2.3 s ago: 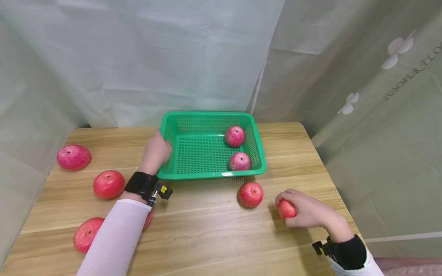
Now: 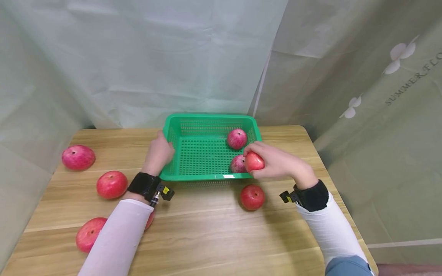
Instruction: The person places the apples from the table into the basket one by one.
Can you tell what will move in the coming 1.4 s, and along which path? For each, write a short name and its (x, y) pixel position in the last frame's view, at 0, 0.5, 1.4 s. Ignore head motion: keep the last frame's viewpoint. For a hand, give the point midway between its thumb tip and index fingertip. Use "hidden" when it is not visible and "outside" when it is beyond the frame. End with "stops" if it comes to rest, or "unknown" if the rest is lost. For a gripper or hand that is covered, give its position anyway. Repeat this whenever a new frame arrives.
red apple: (255, 163) (248, 153) (236, 146)
right hand: (241, 166) (235, 156) (222, 149)

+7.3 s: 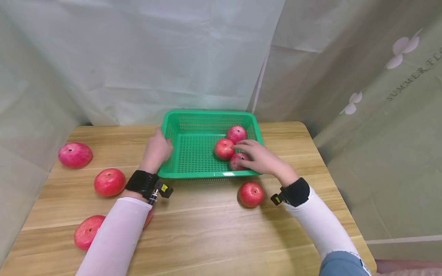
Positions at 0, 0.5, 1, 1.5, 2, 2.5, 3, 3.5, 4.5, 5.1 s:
right hand: (227, 156) (236, 159) (246, 161) (253, 174) (251, 191) (245, 198) (240, 198) (238, 198) stops

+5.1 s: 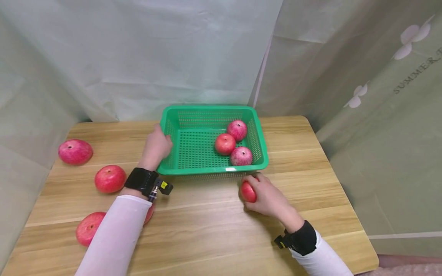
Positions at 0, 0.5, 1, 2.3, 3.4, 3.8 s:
red apple: (251, 191) (251, 194) (247, 196) (237, 158) (234, 131) (230, 123)
right hand: (237, 194) (236, 198) (233, 200) (222, 162) (221, 135) (217, 126)

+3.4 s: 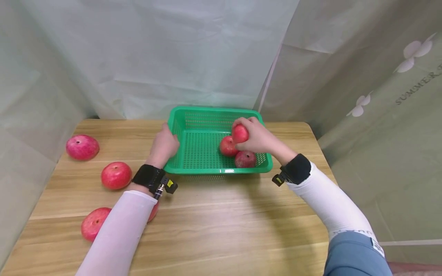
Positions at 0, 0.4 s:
right hand: (227, 138) (224, 128)

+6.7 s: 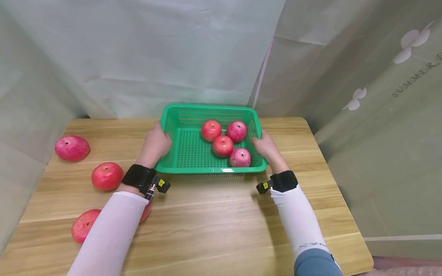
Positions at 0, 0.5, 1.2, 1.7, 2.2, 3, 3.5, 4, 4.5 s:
red apple: (144, 212) (144, 212) (144, 212) (144, 212) (144, 212) (141, 204) (146, 202) stops
left hand: (154, 126) (156, 127) (155, 124) (138, 151) (134, 193) (143, 200) stops

